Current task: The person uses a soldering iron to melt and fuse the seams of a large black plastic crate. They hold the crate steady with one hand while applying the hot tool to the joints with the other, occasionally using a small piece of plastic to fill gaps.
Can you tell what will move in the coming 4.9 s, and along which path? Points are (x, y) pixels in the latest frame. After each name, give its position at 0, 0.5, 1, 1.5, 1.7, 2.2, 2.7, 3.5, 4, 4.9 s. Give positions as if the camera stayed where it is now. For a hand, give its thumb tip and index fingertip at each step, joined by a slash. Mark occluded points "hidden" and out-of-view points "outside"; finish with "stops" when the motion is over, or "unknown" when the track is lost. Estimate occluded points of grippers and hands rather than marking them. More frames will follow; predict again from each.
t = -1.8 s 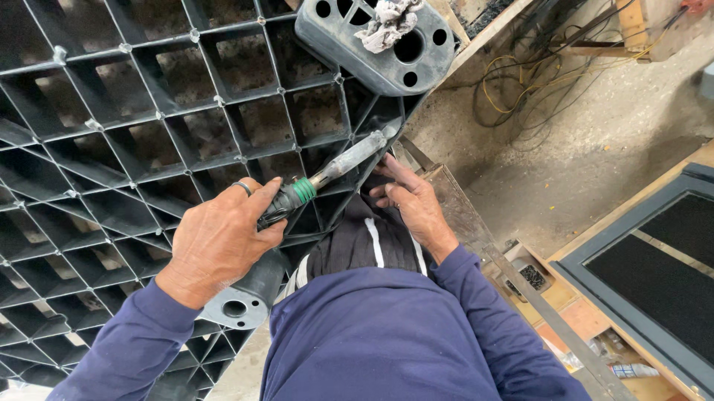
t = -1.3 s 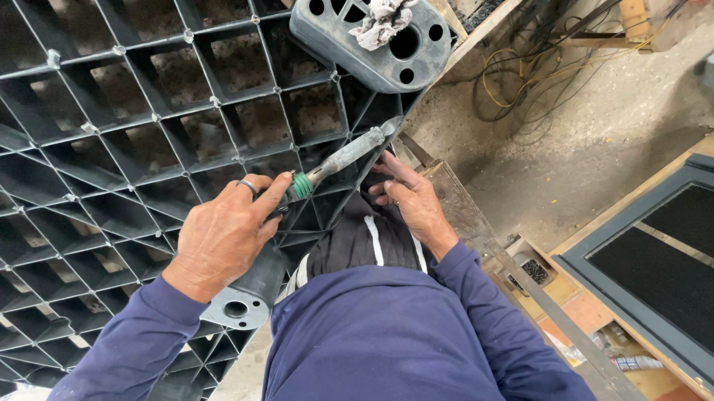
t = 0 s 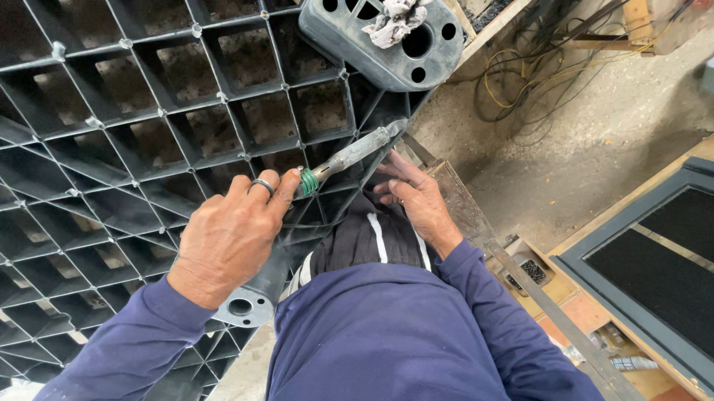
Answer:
soldering iron with green handle: (316, 176) (316, 195) (331, 174) (331, 173) (331, 179) (341, 211) (381, 226) (382, 225) (316, 238) (324, 167)
left hand: (267, 211)/(290, 166) (289, 229)/(282, 197) (302, 196)/(288, 208) (304, 194)/(291, 206) (305, 198)/(290, 224) (306, 230)/(339, 246) (360, 254)/(400, 263) (364, 253)/(406, 262) (293, 272)/(309, 289) (303, 196)/(291, 195)
right hand: (393, 185)/(389, 151) (399, 189)/(394, 155) (401, 189)/(396, 158) (399, 190)/(392, 159) (399, 191)/(392, 161) (400, 192)/(393, 165) (398, 194)/(387, 172) (401, 193)/(388, 170) (412, 198)/(402, 176) (413, 198)/(405, 176)

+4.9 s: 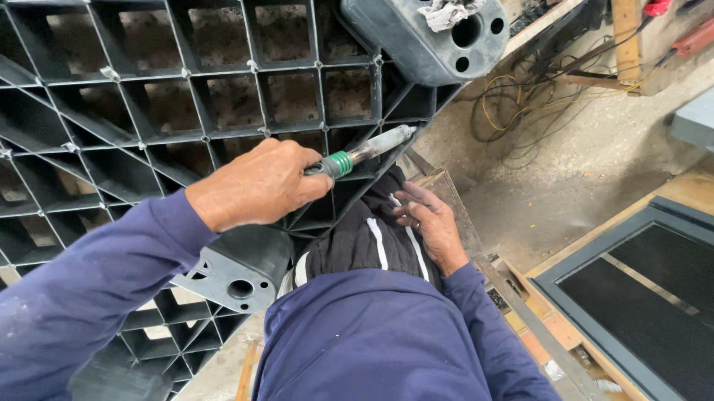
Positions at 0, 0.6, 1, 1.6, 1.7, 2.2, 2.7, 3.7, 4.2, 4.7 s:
soldering iron with green handle: (345, 160) (339, 158) (342, 162) (339, 163) (339, 163) (338, 164) (337, 167) (326, 164) (330, 159) (339, 161)
left hand: (323, 184)/(309, 184) (316, 181)/(309, 178) (318, 186)/(301, 186) (316, 186)/(296, 189) (316, 185)/(295, 187) (315, 184)/(294, 188) (314, 186)/(294, 190) (306, 184)/(286, 186) (307, 175)/(292, 177) (316, 187)/(291, 178)
right hand: (411, 206)/(405, 185) (410, 203)/(405, 183) (410, 198)/(405, 175) (401, 175)/(397, 168) (401, 174)/(398, 167) (402, 175)/(400, 167) (401, 175)/(400, 168) (404, 174)/(401, 160) stops

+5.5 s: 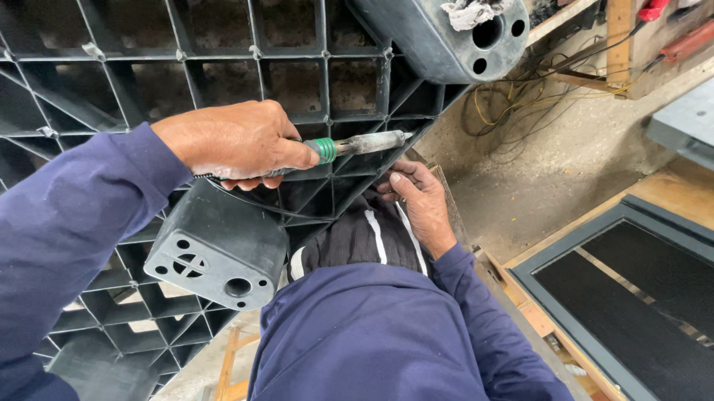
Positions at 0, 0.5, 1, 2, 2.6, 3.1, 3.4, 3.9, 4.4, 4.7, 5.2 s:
soldering iron with green handle: (330, 148) (327, 157) (330, 166) (337, 171) (343, 186) (335, 172) stops
left hand: (322, 160)/(273, 186) (313, 171)/(270, 194) (314, 186)/(286, 194) (324, 194)/(290, 203) (324, 213)/(299, 214) (320, 187)/(281, 211) (317, 188)/(282, 211) (320, 198)/(300, 199) stops

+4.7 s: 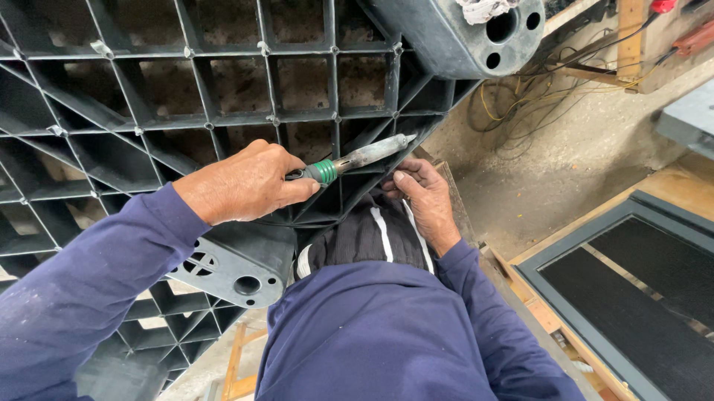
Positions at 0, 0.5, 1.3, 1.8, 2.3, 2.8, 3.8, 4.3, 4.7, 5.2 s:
soldering iron with green handle: (331, 169) (331, 170) (339, 166) (351, 155) (353, 159) (355, 162) (349, 164) (327, 194) (318, 238) (516, 227)
left hand: (316, 189)/(294, 197) (317, 190)/(295, 197) (323, 184)/(295, 203) (337, 171)/(309, 193) (338, 174)/(310, 200) (339, 176)/(305, 208) (313, 202)/(321, 146) (300, 239)/(294, 182) (314, 284)/(296, 224) (473, 290)/(490, 230)
right hand: (399, 174)/(395, 164) (399, 174)/(395, 165) (399, 172)/(396, 163) (395, 173)/(392, 163) (394, 174)/(391, 167) (396, 174)/(392, 169) (404, 181)/(400, 166) (412, 187)/(408, 173) (416, 247)/(404, 240) (477, 238)/(477, 215)

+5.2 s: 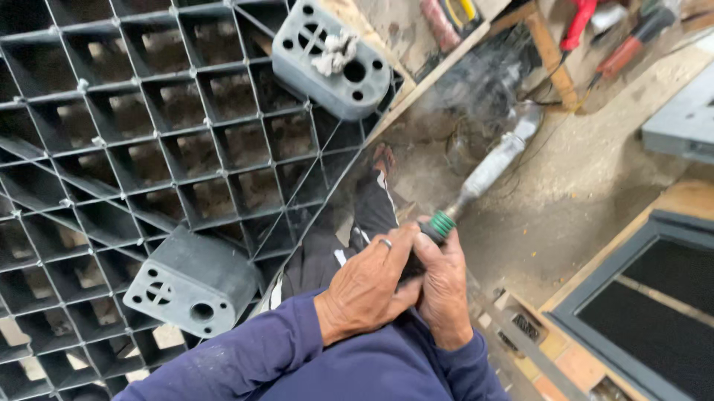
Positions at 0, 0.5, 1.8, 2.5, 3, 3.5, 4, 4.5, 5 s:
soldering iron with green handle: (446, 219) (467, 146) (424, 121) (448, 203) (449, 199) (404, 198) (416, 206) (420, 205) (402, 203)
crumpled grey-white rag: (335, 53) (264, 77) hidden (356, 198) (326, 231) (342, 245) (316, 182) (310, 175) (310, 175)
left hand: (420, 278)/(414, 223) (311, 98)/(276, 53) (277, 219)/(257, 212) (358, 207)/(349, 203) (328, 235)/(326, 234) (353, 241)/(330, 238) (317, 181)/(301, 182) (300, 200)/(283, 196) (407, 216)/(398, 200)
right hand: (421, 236)/(423, 219) (450, 170)/(457, 143) (423, 81)/(405, 78) (450, 223)/(440, 205) (452, 215)/(442, 196) (411, 209)/(401, 194) (421, 216)/(410, 201) (426, 215)/(415, 202) (410, 213)/(401, 191)

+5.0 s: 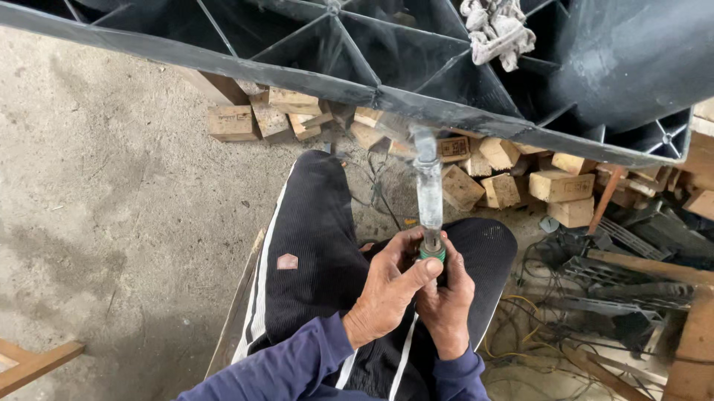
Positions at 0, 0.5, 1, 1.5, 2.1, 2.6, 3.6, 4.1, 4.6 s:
soldering iron with green handle: (432, 243) (435, 238) (441, 238) (435, 239) (428, 227) (427, 228) (424, 225) (437, 229) (437, 228)
left hand: (429, 259)/(432, 236) (433, 251)/(441, 230) (437, 250)/(451, 236) (426, 249)/(414, 203) (345, 112)/(312, 66) (343, 115)/(313, 68) (348, 113)/(316, 68) (353, 113)/(318, 70) (353, 110)/(319, 69)
right hand: (421, 262)/(441, 235) (425, 253)/(443, 229) (429, 253)/(456, 227) (427, 252)/(447, 230) (420, 240)/(433, 222) (417, 239)/(431, 219) (413, 236)/(430, 217) (424, 239)/(445, 220) (424, 238)/(443, 219)

